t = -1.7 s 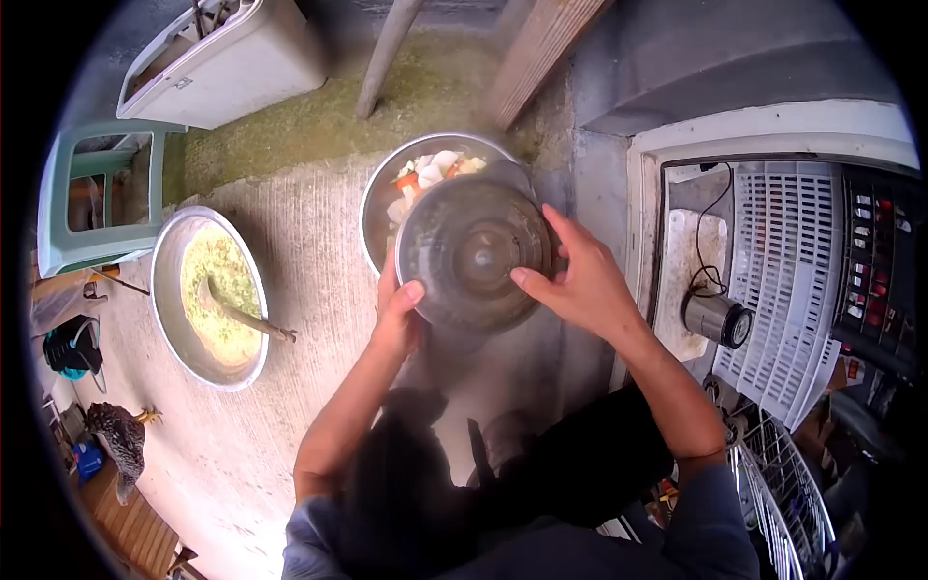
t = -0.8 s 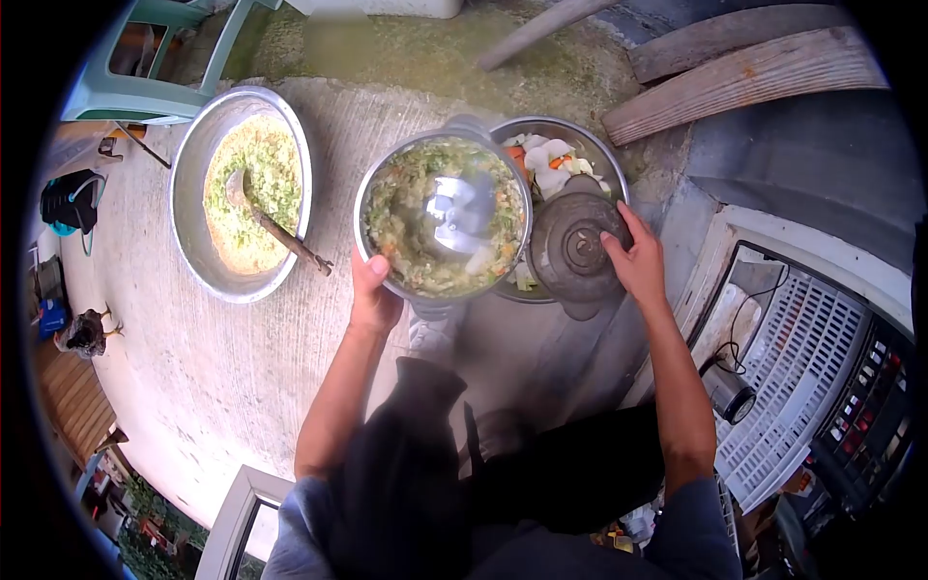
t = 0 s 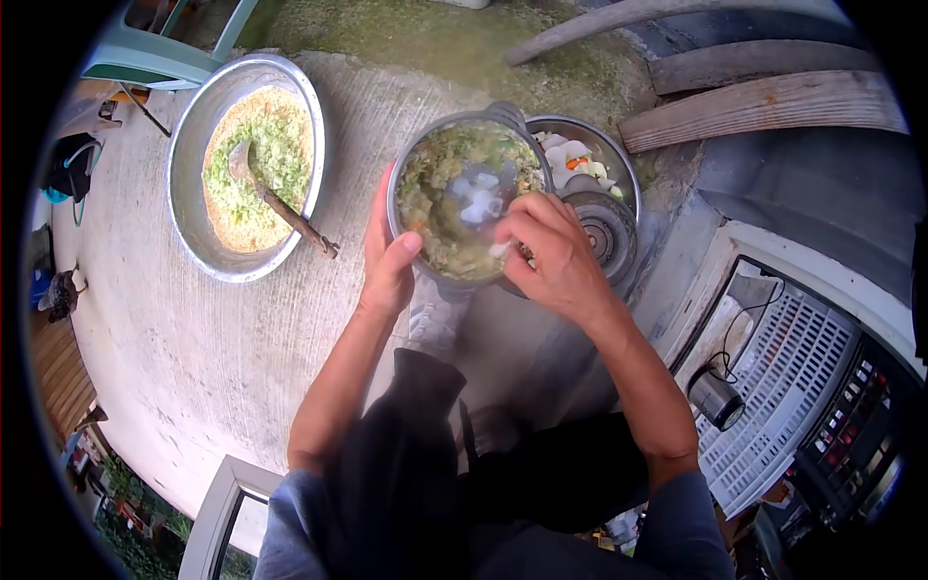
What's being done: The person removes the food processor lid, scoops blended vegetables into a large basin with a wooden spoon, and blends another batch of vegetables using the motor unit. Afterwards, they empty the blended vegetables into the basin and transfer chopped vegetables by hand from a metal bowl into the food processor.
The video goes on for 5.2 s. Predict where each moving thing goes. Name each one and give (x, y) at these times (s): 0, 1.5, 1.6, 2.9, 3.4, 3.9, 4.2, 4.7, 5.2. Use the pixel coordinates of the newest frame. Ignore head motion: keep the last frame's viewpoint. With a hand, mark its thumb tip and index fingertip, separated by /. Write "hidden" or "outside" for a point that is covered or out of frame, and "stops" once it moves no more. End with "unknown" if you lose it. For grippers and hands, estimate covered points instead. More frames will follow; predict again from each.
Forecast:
steel food processor bowl: (467, 199) (461, 193) (458, 193) (178, 202) (188, 222) (199, 220) (215, 217) (203, 224) (190, 221)
processor blade with white shaft: (476, 197) (476, 197) (476, 197) (255, 164) (358, 134) (556, 164) (562, 163) (573, 160) (573, 160)
wooden-handled spoon: (278, 203) (278, 203) (278, 203) (278, 203) (278, 203) (278, 203) (278, 203) (278, 203) (241, 177)
white vegetable chunk: (499, 249) (562, 177) hidden hidden hidden hidden hidden hidden hidden
left hand: (416, 235)/(403, 169) (403, 217)/(407, 167) (402, 218)/(403, 168) (169, 231)/(141, 239) (164, 273)/(173, 244) (176, 275)/(184, 241) (182, 282)/(192, 235) (179, 282)/(183, 243) (176, 255)/(157, 257)
right hand: (514, 251)/(503, 239) (563, 175)/(562, 160) (537, 183)/(537, 162) (266, 139)/(268, 154) (390, 123)/(383, 126) (569, 155)/(583, 148) (490, 118)/(506, 111) (283, 245)/(272, 201) (267, 214)/(265, 177)

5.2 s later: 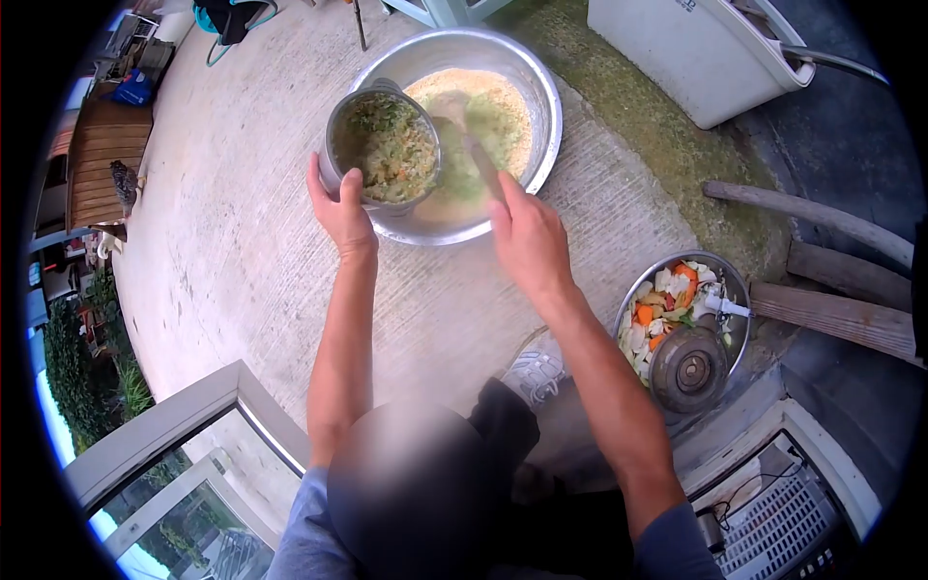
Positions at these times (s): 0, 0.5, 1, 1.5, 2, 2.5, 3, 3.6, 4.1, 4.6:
steel food processor bowl: (381, 148) (393, 143) (408, 111) (428, 110) (404, 107) (371, 111) (339, 131) (321, 154) (318, 158) (321, 167)
wooden-handled spoon: (477, 152) (433, 154) (461, 155) (476, 176) (468, 158) (474, 178) (517, 188) (508, 193) (495, 167) (505, 157)
left hand: (351, 170)/(317, 154) (344, 156)/(341, 134) (406, 139)/(384, 75) (429, 153)/(420, 79) (412, 143)/(385, 77) (385, 140)/(341, 93) (306, 144)/(282, 145) (286, 180)/(276, 179) (280, 187)/(278, 182) (283, 197)/(285, 195)
right hand: (493, 207)/(505, 171) (519, 203)/(491, 172) (502, 208)/(493, 185) (509, 223)/(493, 205) (518, 219)/(512, 181) (532, 233)/(525, 201) (579, 252)/(571, 218) (559, 256)/(553, 221) (534, 220)/(533, 199) (565, 199)/(558, 186)

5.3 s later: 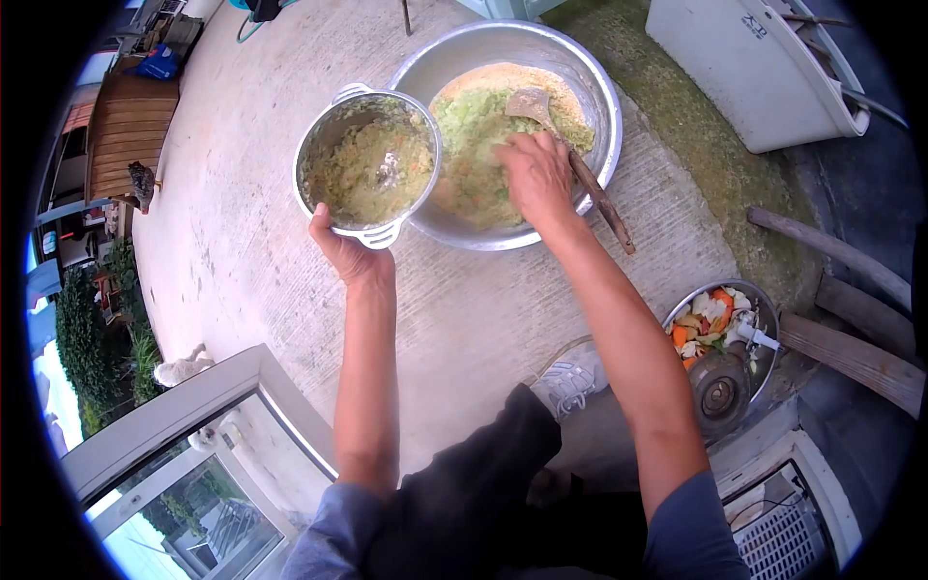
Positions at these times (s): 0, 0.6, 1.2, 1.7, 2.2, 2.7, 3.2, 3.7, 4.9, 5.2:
steel food processor bowl: (367, 164) (366, 162) (411, 160) (410, 138) (453, 150) (460, 161) (471, 153) (442, 111) (439, 109) (457, 99)
wooden-handled spoon: (574, 162) (574, 162) (574, 162) (571, 153) (509, 162) (517, 173) (525, 184) (518, 210) (467, 223) (490, 222)
left hand: (321, 203)/(333, 176) (325, 202)/(331, 174) (359, 199)/(371, 166) (352, 150)/(369, 133) (386, 138)/(406, 136) (392, 137)/(412, 142) (430, 154)/(403, 104) (449, 145)/(418, 82) (415, 141)/(365, 91) (442, 130)/(402, 74)
right hand: (512, 163)/(498, 151) (560, 207)/(564, 186) (611, 258)/(620, 216) (612, 226)/(615, 191) (593, 201)/(572, 171) (617, 218)/(589, 190) (579, 243)/(577, 211) (565, 276)/(567, 240) (509, 285)/(490, 258) (534, 265)/(512, 281)

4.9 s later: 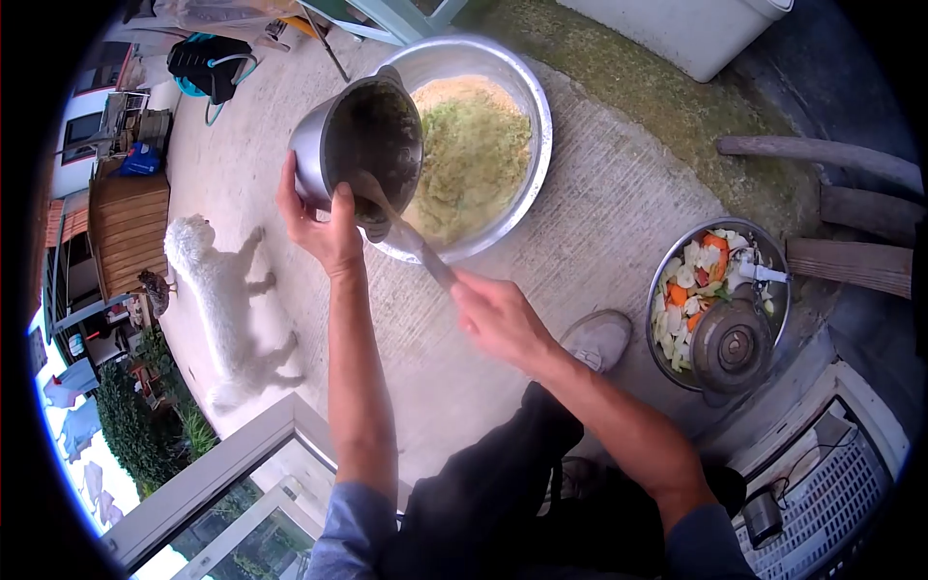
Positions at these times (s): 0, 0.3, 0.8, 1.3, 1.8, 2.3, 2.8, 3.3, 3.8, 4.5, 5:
steel food processor bowl: (357, 149) (371, 135) (367, 143) (359, 166) (411, 208) (397, 176) (355, 185) (329, 184) (333, 188) (367, 171) (353, 176)
wooden-handled spoon: (410, 239) (425, 233) (448, 183) (437, 204) (454, 196) (457, 204) (446, 186) (450, 231) (485, 216) (368, 235) (383, 223)
left hand: (344, 183)/(293, 156) (368, 166)/(317, 132) (342, 169)/(300, 154) (302, 186)/(314, 161) (350, 168)/(377, 173) (359, 174)/(335, 151) (354, 190)/(308, 166) (342, 196)/(287, 178) (325, 206)/(282, 199) (339, 229)/(308, 197) (309, 234)/(302, 195)
right hand: (456, 286)/(440, 265) (472, 261)/(458, 281) (506, 234)/(502, 211) (527, 242)/(502, 217) (541, 181)/(505, 176) (521, 245)/(517, 213) (513, 217)/(502, 184) (500, 267)/(497, 238) (538, 260)/(535, 228) (405, 307)/(385, 269) (455, 301)/(435, 239)

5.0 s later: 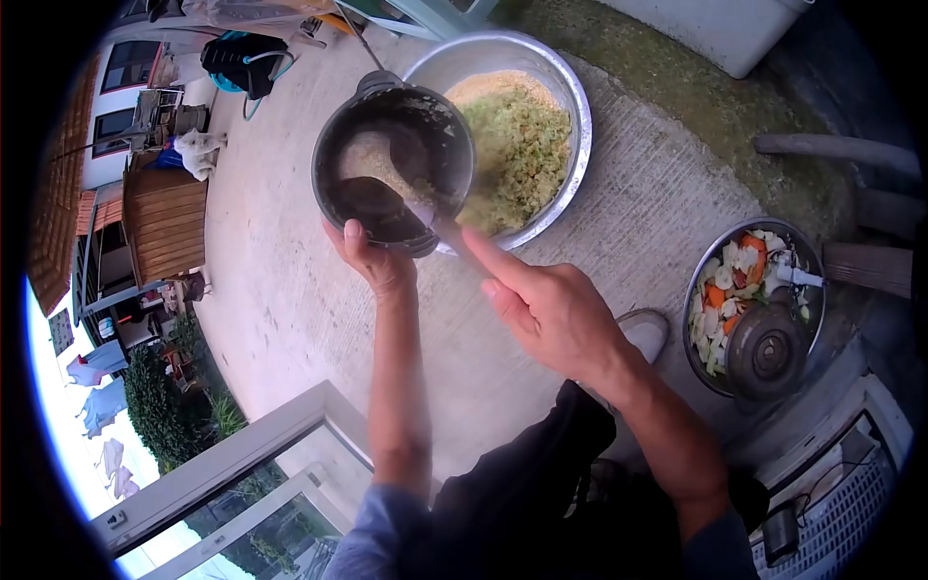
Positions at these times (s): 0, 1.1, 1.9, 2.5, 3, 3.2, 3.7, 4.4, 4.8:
steel food processor bowl: (393, 165) (412, 164) (407, 167) (394, 159) (354, 178) (339, 183) (342, 181) (658, 165) (719, 181)
wooden-handled spoon: (422, 210) (501, 206) (467, 231) (498, 180) (558, 232) (520, 205) (492, 208) (510, 213) (521, 216)
left hand: (348, 221)/(342, 184) (378, 191)/(338, 170) (402, 191)/(350, 173) (373, 183)/(333, 172) (317, 210)/(310, 209) (301, 228)/(307, 215) (304, 227)/(314, 199) (607, 168)/(617, 148) (693, 164)/(683, 150)
right hand: (492, 289)/(474, 227) (579, 268)/(552, 236) (508, 288)/(503, 255) (558, 244)/(546, 199) (614, 302)/(603, 263) (560, 261)/(552, 226) (530, 251)/(525, 219) (741, 384)/(751, 371) (818, 279)/(822, 273)

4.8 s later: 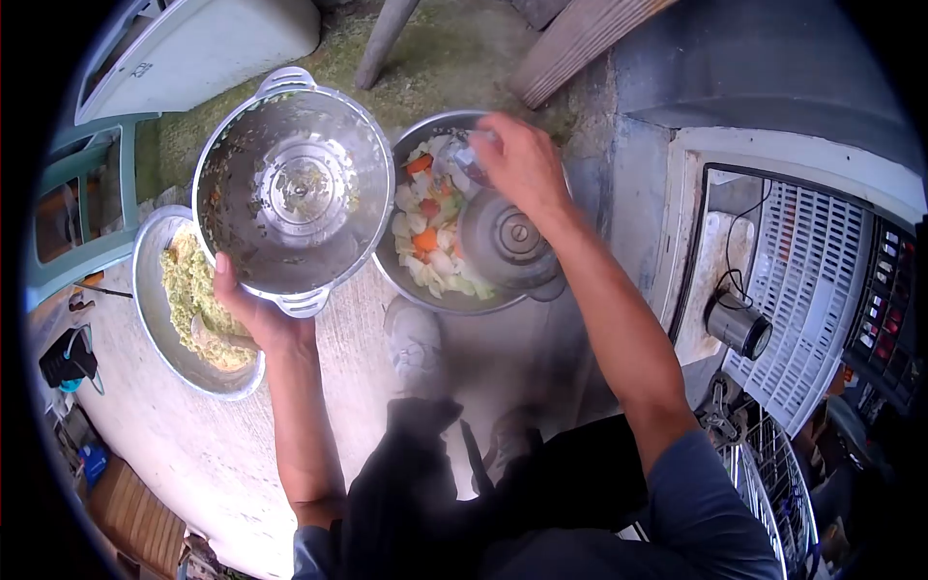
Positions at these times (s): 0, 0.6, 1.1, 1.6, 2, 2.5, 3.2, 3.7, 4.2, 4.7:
steel food processor bowl: (293, 191) (360, 202) (507, 229) (648, 295) (650, 277) stops
gray translucent processor lid: (510, 235) (510, 235) (510, 235) (510, 235) (510, 235) (527, 244) (288, 189) (312, 202) stops
processor blade with white shaft: (467, 154) (345, 210) (485, 222) (643, 303) (642, 280) stops
handful of chopped vegetables: (432, 194) (432, 194) (432, 194) (432, 194) (432, 194) (432, 194) (432, 194) (432, 194) (460, 184) (459, 164)
left hand: (214, 255)/(238, 218) (269, 262)/(258, 202) (447, 267)/(413, 191) (630, 312)/(613, 264) (619, 318)/(597, 263) (533, 313)/(557, 273) (253, 242)/(264, 211) (304, 260)/(309, 252) (428, 189)/(409, 182) (435, 178)/(446, 174)
right hand: (478, 138)/(484, 126) (369, 228)/(357, 207) (513, 248)/(519, 233) (660, 303)/(663, 295) (660, 282)/(668, 268) (560, 342)/(561, 321) (510, 228)/(534, 199) (515, 196)/(524, 180) (496, 187)/(501, 167) (472, 181)/(467, 175)

